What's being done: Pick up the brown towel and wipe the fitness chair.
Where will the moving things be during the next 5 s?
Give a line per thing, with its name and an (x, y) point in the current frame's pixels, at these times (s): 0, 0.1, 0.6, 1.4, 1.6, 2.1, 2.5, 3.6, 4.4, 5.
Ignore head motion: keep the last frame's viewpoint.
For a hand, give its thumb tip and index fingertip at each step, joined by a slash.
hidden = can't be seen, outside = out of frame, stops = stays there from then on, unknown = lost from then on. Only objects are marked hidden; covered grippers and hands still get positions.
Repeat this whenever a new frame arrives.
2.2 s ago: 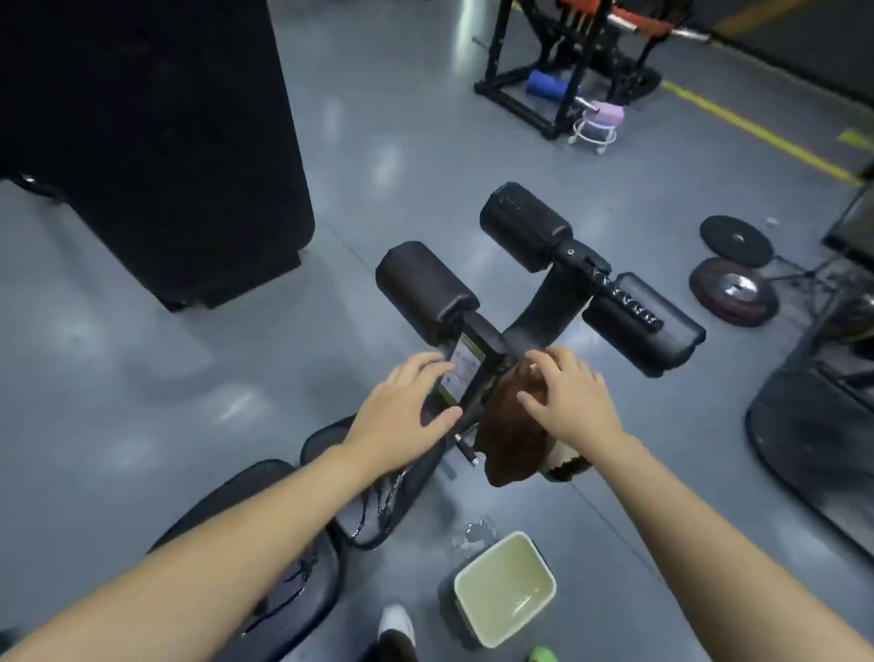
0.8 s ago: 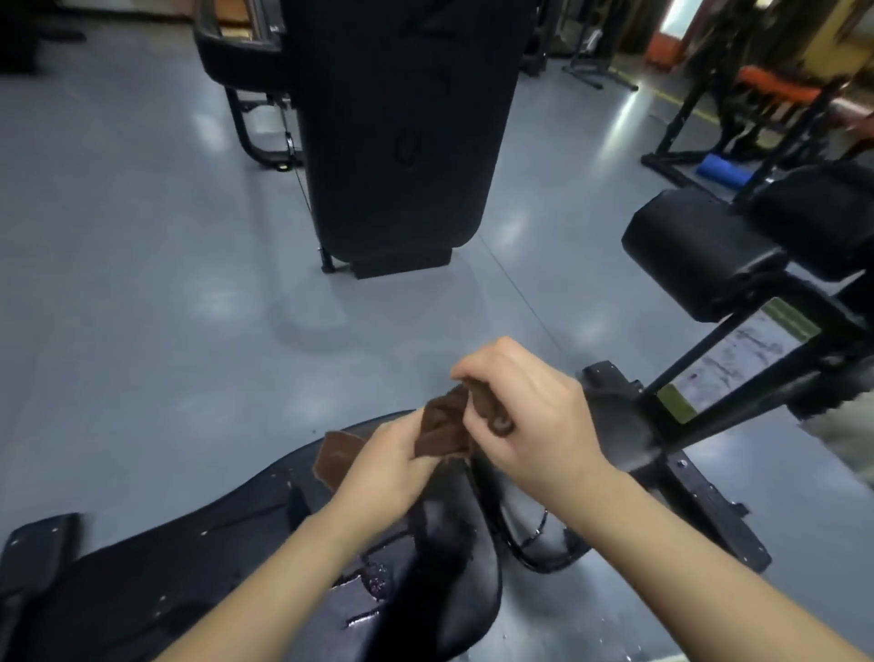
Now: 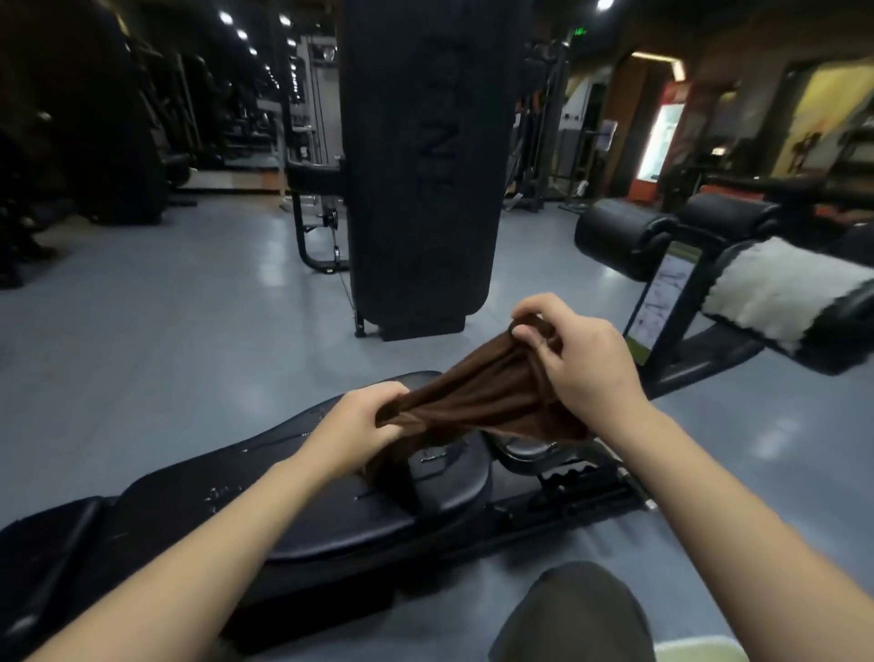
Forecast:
brown towel: (481, 399) (482, 407) (509, 464) (575, 402) (560, 378) (545, 432) (540, 416) (538, 432) (534, 435) (548, 436)
left hand: (421, 423)/(413, 418) (439, 428)/(421, 409) (504, 394)/(494, 400) (538, 360)/(536, 369) (528, 351)/(530, 353) (496, 408)/(506, 394) (484, 473)/(484, 459) (477, 476)/(474, 453) stops
right hand: (519, 326)/(519, 314) (546, 334)/(550, 326) (637, 350)/(630, 328) (610, 292)/(606, 286) (599, 293)/(597, 289) (519, 403)/(540, 376) (511, 398)/(519, 375) (529, 405)/(528, 382) (494, 413)/(496, 387) (542, 397)/(549, 374)

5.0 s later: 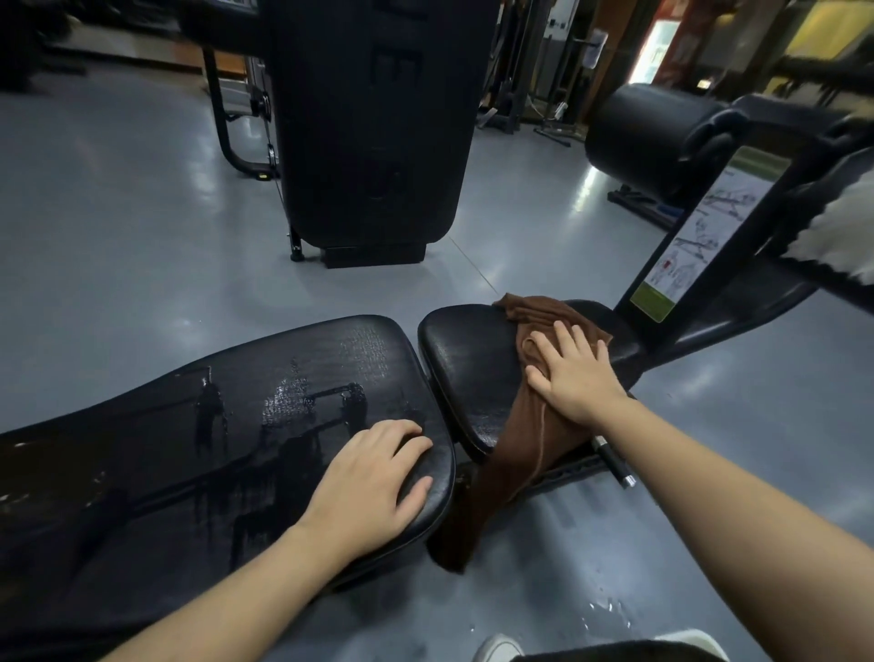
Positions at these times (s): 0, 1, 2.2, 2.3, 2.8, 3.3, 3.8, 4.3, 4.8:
brown towel: (530, 416) (536, 411) (489, 401) (509, 405) (556, 402) (549, 411) (545, 430) (570, 417) (588, 381)
right hand: (528, 364)/(537, 331) (538, 389)/(530, 355) (451, 336)/(454, 308) (483, 334)/(485, 307) (574, 323)/(587, 304) (585, 327)/(620, 316) (589, 357)/(643, 363) (570, 403)/(601, 367) (533, 479)/(535, 382)

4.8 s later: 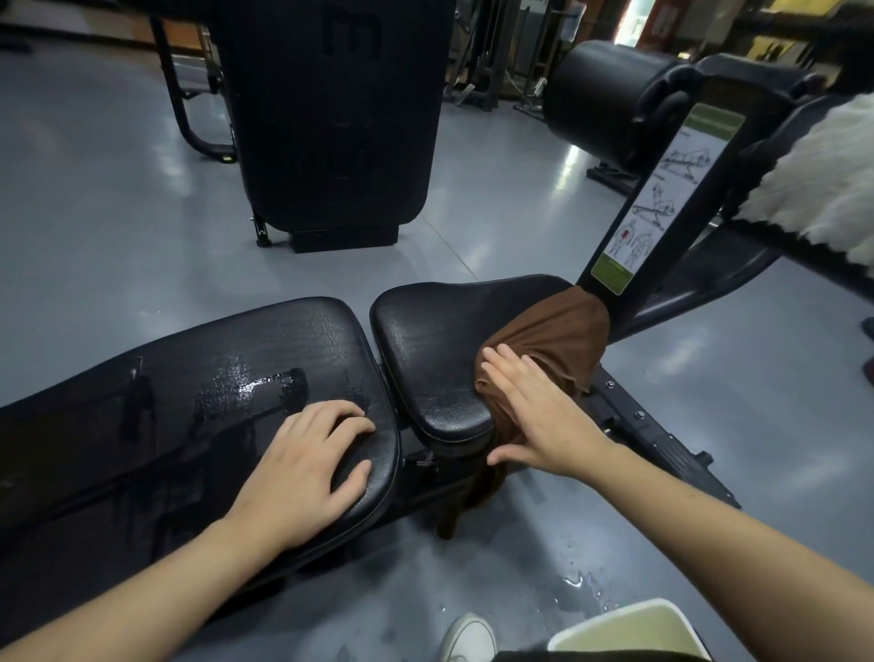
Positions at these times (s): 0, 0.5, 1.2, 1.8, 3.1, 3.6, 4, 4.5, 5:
brown towel: (539, 358) (479, 378) (546, 367) (546, 362) (443, 397) (424, 368) (419, 363) (429, 351) (433, 352)
left hand: (362, 467)/(367, 436) (362, 467)/(366, 434) (362, 467)/(366, 437) (363, 467)/(368, 437) (365, 468)/(368, 438) (368, 469)/(379, 448) stops
right hand: (485, 462)/(486, 361) (425, 491)/(403, 386) (543, 415)/(518, 311) (527, 397)/(511, 321) (395, 378)/(376, 344) (367, 330)/(369, 309) (365, 313)/(378, 293) (409, 298)/(428, 280) (413, 290)/(427, 277)

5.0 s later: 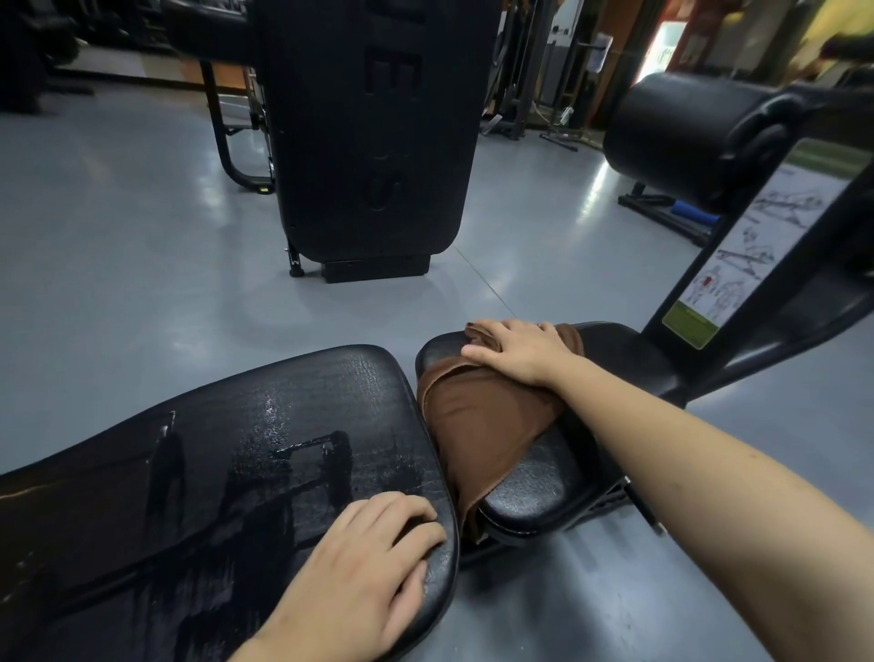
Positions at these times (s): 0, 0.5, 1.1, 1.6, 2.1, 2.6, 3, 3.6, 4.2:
brown towel: (485, 410) (490, 407) (499, 409) (470, 411) (495, 417) (537, 421) (544, 426) (533, 426) (536, 440)
right hand: (466, 343)/(477, 324) (495, 334)/(507, 321) (500, 348)/(507, 327) (411, 359)/(422, 347) (477, 378)/(465, 345) (547, 411)/(543, 366) (503, 453)/(489, 397) (540, 367)/(549, 331) (577, 406)/(572, 377)

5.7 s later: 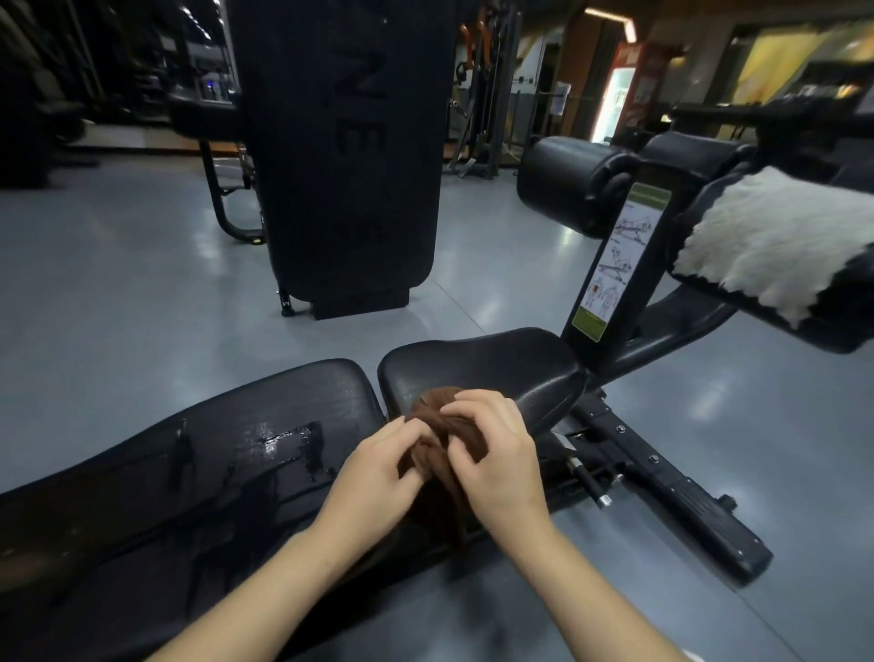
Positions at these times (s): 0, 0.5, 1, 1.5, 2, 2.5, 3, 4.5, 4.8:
brown towel: (440, 444) (313, 533) (268, 493) (278, 539) (286, 547) (301, 543) (319, 516) (296, 521) (299, 522)
left hand: (431, 461)/(438, 455) (299, 524)/(308, 499) (266, 466)/(286, 416) (262, 481)/(274, 448) (108, 637)/(109, 605) outside outside/(139, 629) outside/(147, 628) outside/(153, 621)
right hand: (461, 441)/(446, 413) (361, 451)/(330, 414) (335, 396)/(302, 345) (261, 482)/(294, 440) (233, 509)/(279, 442) (251, 512)/(293, 458) (259, 450)/(287, 407) (244, 496)/(270, 444) (255, 495)/(269, 436)

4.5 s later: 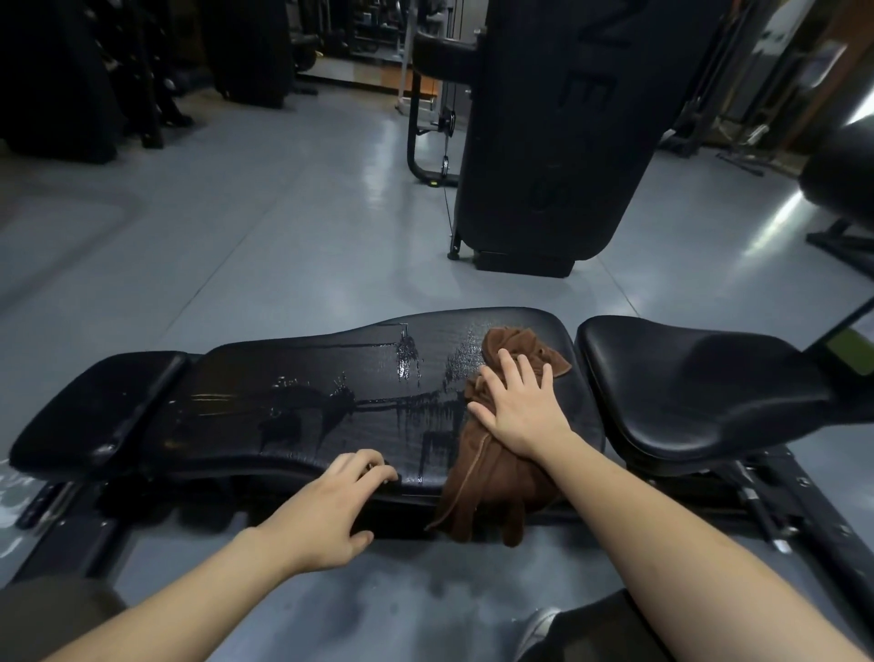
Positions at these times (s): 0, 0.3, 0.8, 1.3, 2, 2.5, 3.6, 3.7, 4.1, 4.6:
brown towel: (501, 437) (501, 439) (501, 441) (527, 421) (528, 422) (530, 441) (499, 419) (490, 432) (464, 454) (482, 430)
left hand: (382, 530)/(403, 469) (381, 528)/(406, 466) (392, 501)/(403, 465) (384, 527)/(391, 482) (379, 515)/(388, 485) (373, 516)/(385, 486) (379, 513)/(387, 481) (378, 515)/(387, 482) (367, 509)/(386, 484) (364, 506)/(386, 482)
right hand: (473, 401)/(485, 366) (473, 403)/(485, 360) (463, 376)/(492, 343) (481, 342)/(490, 315) (502, 360)/(509, 336) (497, 424)/(498, 389) (443, 400)/(434, 371) (437, 417)/(427, 383) (426, 470)/(411, 428) (433, 381)/(426, 355)

